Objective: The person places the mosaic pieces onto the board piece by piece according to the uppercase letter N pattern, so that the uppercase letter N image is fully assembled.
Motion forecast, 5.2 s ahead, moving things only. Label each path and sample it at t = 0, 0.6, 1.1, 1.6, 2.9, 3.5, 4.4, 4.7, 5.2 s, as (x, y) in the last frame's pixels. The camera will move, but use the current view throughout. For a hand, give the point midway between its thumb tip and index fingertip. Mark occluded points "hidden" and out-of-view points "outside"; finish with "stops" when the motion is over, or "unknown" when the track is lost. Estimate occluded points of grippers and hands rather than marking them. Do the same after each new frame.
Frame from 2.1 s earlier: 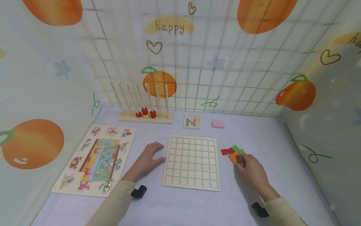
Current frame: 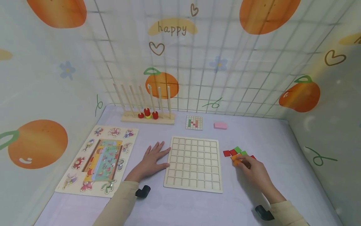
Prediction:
orange square mosaic tile: (235, 161) (232, 159) (222, 157) (211, 155) (200, 154) stops
right hand: (235, 162) (230, 158) (221, 155) (210, 154) (199, 153) stops

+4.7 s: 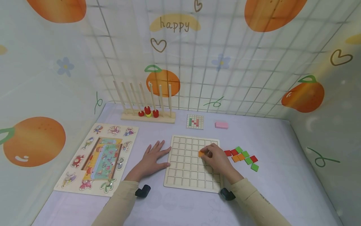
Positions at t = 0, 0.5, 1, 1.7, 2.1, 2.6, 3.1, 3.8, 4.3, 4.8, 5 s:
right hand: (200, 155) (200, 153) (203, 153) (216, 157) (226, 158) (232, 157) (232, 158) (231, 161) stops

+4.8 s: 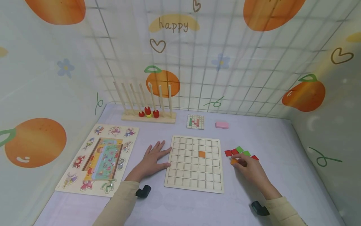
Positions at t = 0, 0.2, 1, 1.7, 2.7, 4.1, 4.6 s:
orange square mosaic tile: (234, 162) (233, 162) (232, 162) (225, 161) (207, 162) (201, 161) (201, 161)
right hand: (232, 162) (232, 161) (231, 161) (225, 160) (205, 161) (201, 162) (200, 162)

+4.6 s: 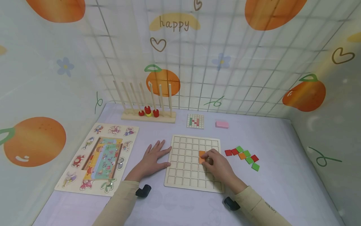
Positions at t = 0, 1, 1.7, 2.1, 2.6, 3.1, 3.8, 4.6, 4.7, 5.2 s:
orange square mosaic tile: (242, 156) (242, 156) (242, 156) (242, 156) (242, 156) (241, 157) (239, 157) (236, 160) stops
right hand: (201, 161) (200, 162) (206, 161) (214, 161) (230, 158) (237, 157) (236, 157) (235, 160) stops

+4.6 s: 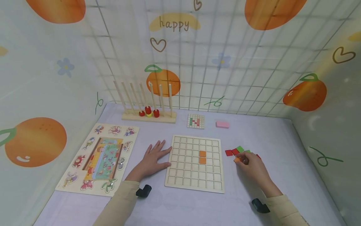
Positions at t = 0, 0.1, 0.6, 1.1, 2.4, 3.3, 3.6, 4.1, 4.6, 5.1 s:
orange square mosaic tile: (237, 160) (237, 160) (236, 161) (236, 161) (227, 160) (212, 165) (207, 166) (203, 168) stops
right hand: (235, 160) (236, 160) (234, 161) (234, 160) (227, 159) (211, 164) (206, 165) (202, 167) stops

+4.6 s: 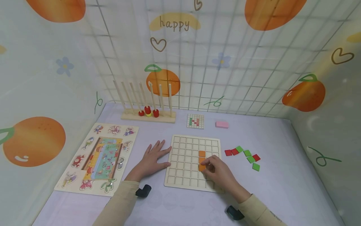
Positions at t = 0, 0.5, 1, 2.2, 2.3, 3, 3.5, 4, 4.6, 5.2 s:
right hand: (201, 169) (200, 169) (200, 169) (204, 167) (205, 166) (220, 160) (224, 154) (225, 154) (224, 155) (225, 157)

